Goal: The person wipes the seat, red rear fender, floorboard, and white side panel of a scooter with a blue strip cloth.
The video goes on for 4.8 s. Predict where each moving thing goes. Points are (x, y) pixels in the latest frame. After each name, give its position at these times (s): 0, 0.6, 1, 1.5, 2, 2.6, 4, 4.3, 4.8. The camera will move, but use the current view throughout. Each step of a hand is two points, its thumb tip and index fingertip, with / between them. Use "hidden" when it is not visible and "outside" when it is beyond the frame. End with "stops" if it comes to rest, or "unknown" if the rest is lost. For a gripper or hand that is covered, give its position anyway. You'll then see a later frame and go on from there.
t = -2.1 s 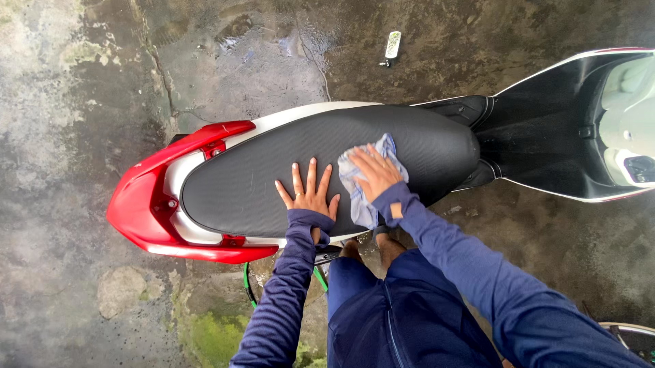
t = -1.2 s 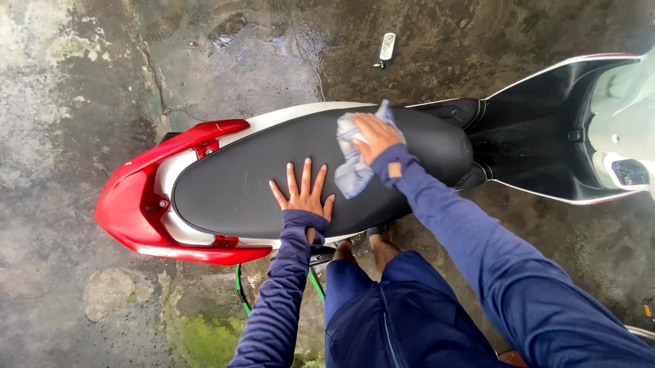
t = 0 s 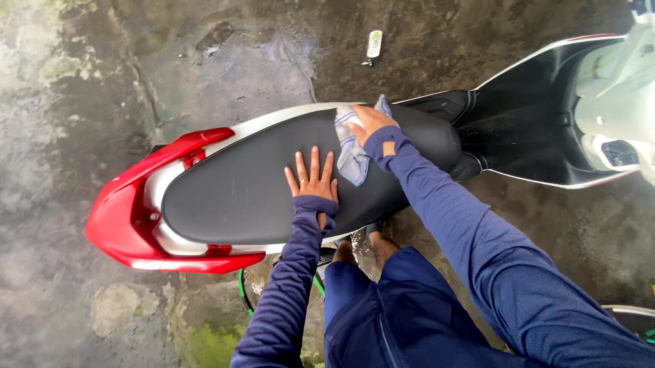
blue striped cloth: (358, 140) (380, 143) (356, 139) (378, 143) (395, 160) (397, 170) (405, 168) (394, 175) (420, 169)
right hand: (350, 124)/(352, 105) (373, 128)/(375, 107) (345, 126)/(346, 105) (364, 136)/(361, 112) (381, 161)/(380, 137) (368, 184)/(384, 148) (391, 169)/(400, 144) (376, 176)/(385, 152) (408, 163)/(425, 142)

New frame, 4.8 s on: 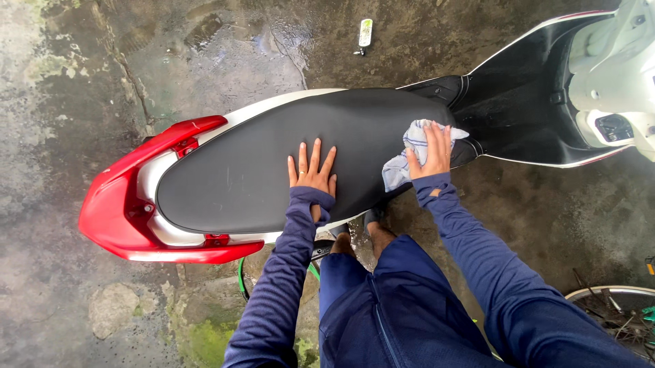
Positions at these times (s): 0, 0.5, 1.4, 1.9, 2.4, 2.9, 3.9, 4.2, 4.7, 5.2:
blue striped cloth: (420, 153) (406, 166) (405, 170) (373, 191) (351, 202) (298, 218) (269, 220) (279, 222) (250, 220) (238, 216)
left hand: (334, 178)/(334, 148) (278, 213)/(259, 183) (281, 215)/(256, 186) (279, 218)/(254, 189) (252, 225)/(239, 197) (224, 233)/(210, 205) (222, 234)/(210, 206) (218, 235)/(210, 207) (203, 228)/(188, 201) (204, 231)/(188, 203)
right hand: (407, 148)/(424, 127) (392, 161)/(406, 140) (392, 167)/(405, 146) (358, 188)/(368, 169) (341, 192)/(347, 175) (289, 216)/(291, 195) (252, 224)/(248, 204) (266, 224)/(263, 205) (233, 232)/(226, 210) (218, 227)/(211, 203)

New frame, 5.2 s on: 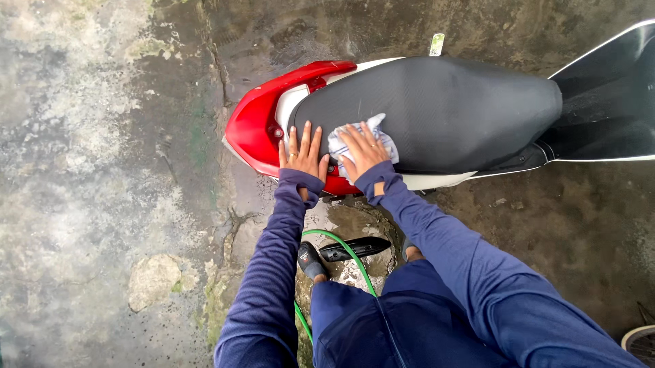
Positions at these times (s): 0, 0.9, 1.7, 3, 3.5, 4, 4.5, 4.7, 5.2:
blue striped cloth: (361, 147) (370, 154) (337, 124) (333, 114) (343, 119) (381, 103) (412, 98) (385, 114) (397, 125)
right hand: (340, 157)/(340, 132) (353, 164)/(349, 142) (320, 135)/(312, 112) (314, 112)/(309, 93) (323, 117)/(319, 97) (366, 95)/(368, 74) (405, 84)/(415, 65) (369, 108)/(371, 84) (382, 113)/(389, 91)

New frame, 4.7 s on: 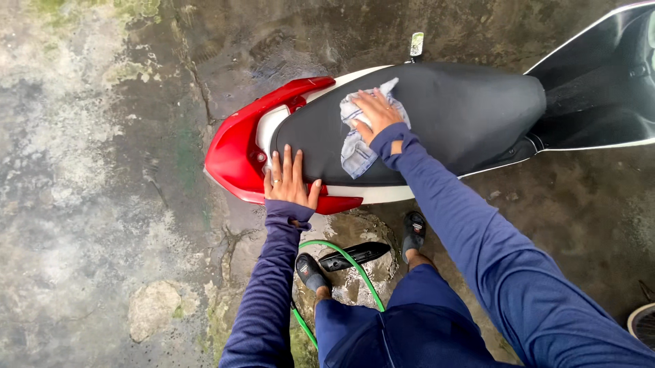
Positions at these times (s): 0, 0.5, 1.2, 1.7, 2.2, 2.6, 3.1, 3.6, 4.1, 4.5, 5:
blue striped cloth: (369, 127) (383, 138) (380, 158) (385, 178) (337, 210) (337, 212) (323, 209) (316, 209) (306, 211) (317, 213) (301, 210)
left hand: (320, 182)/(299, 151) (321, 181)/(301, 150) (319, 179)/(299, 150) (314, 179)/(298, 151) (281, 228)/(271, 200) (278, 224)/(270, 198) (279, 224)/(270, 198) (279, 224)/(270, 197) (279, 226)/(270, 198) (243, 207)/(236, 180) (241, 208)/(236, 180)
right hand: (352, 122)/(352, 98) (366, 126)/(371, 104) (362, 165)/(363, 143) (368, 182)/(373, 161) (328, 227)/(319, 208) (328, 226)/(318, 209) (312, 225)/(300, 207) (302, 225)/(289, 207) (291, 221)/(285, 201) (306, 219)/(302, 199) (286, 218)/(284, 197)

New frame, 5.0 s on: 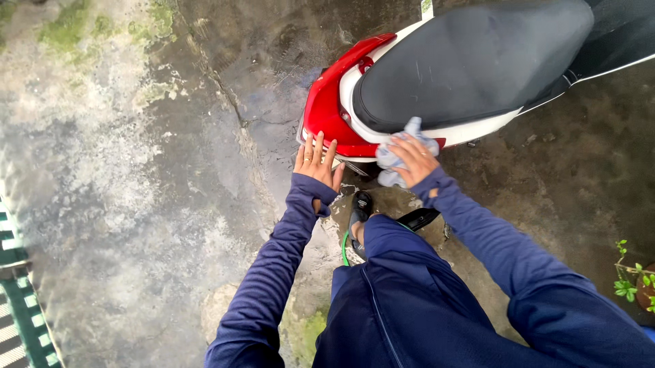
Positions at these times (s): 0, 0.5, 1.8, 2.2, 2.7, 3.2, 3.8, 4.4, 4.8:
blue striped cloth: (404, 153) (382, 149) (398, 150) (395, 151) (377, 151) (357, 149) (338, 147) (322, 130) (325, 125)
left hand: (345, 165)/(336, 139) (328, 151)/(330, 124) (322, 157)/(328, 128) (320, 152)/(328, 127) (319, 147)/(326, 120) (319, 145)/(325, 120) (310, 129)/(319, 105) (309, 107)/(325, 87) (308, 104)/(328, 89)
right hand: (389, 166)/(386, 145) (364, 162)/(361, 140) (381, 155)/(389, 136) (377, 155)/(385, 136) (360, 157)/(366, 136) (342, 157)/(345, 135) (319, 155)/(324, 131) (305, 127)/(321, 109) (307, 113)/(322, 98)

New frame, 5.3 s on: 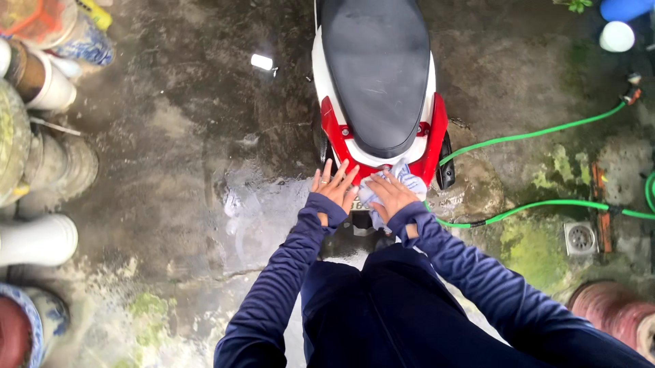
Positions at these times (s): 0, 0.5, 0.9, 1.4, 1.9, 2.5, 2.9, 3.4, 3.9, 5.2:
blue striped cloth: (393, 190) (389, 190) (384, 187) (378, 178) (372, 171) (370, 176) (364, 170) (358, 166) (353, 157) (333, 135)
left hand: (355, 189)/(358, 167) (344, 177)/(348, 153) (343, 172)/(350, 151) (338, 170)/(347, 151) (333, 167)/(342, 149) (328, 165)/(342, 147) (321, 145)/(335, 131) (320, 135)/(335, 119) (320, 132)/(334, 118) (310, 106)/(326, 102)
right hand: (369, 203)/(366, 182) (364, 198)/(366, 177) (357, 195)/(358, 172) (347, 183)/(350, 160) (341, 172)/(347, 151) (341, 179)/(347, 154) (334, 170)/(342, 147) (331, 167)/(336, 146) (328, 156)/(332, 134) (314, 129)/(318, 112)

